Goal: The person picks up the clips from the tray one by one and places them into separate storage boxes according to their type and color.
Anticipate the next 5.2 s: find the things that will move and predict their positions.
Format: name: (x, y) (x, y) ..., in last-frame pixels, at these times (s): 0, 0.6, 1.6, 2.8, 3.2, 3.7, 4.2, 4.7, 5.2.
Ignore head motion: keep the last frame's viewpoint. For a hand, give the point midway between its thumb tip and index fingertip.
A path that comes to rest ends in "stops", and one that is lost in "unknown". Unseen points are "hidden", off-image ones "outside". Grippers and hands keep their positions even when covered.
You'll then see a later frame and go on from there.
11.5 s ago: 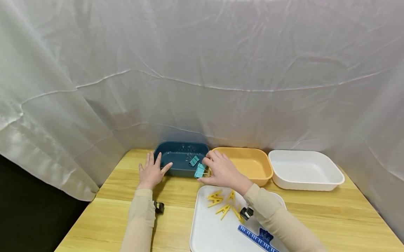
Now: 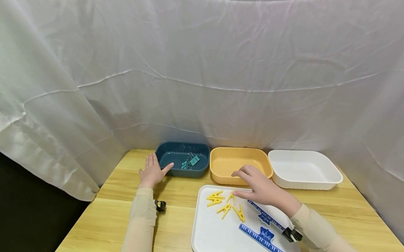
yellow clothespin: (240, 213) (240, 213) (240, 213) (240, 212) (240, 212) (241, 211) (240, 205) (238, 197) (235, 188)
right hand: (233, 185) (239, 195) (240, 213) (241, 214) (241, 214) (242, 211) (241, 206) (240, 197) (237, 188)

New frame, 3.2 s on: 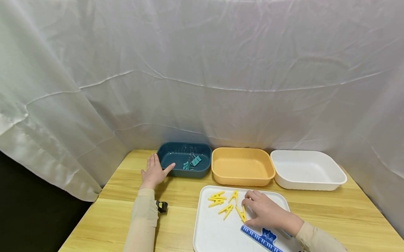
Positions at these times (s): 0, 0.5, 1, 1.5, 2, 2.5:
yellow clothespin: (241, 213) (242, 212) (242, 206) (240, 198) (236, 188) (234, 182)
right hand: (243, 215) (244, 212) (243, 207) (242, 197) (238, 189) (236, 182)

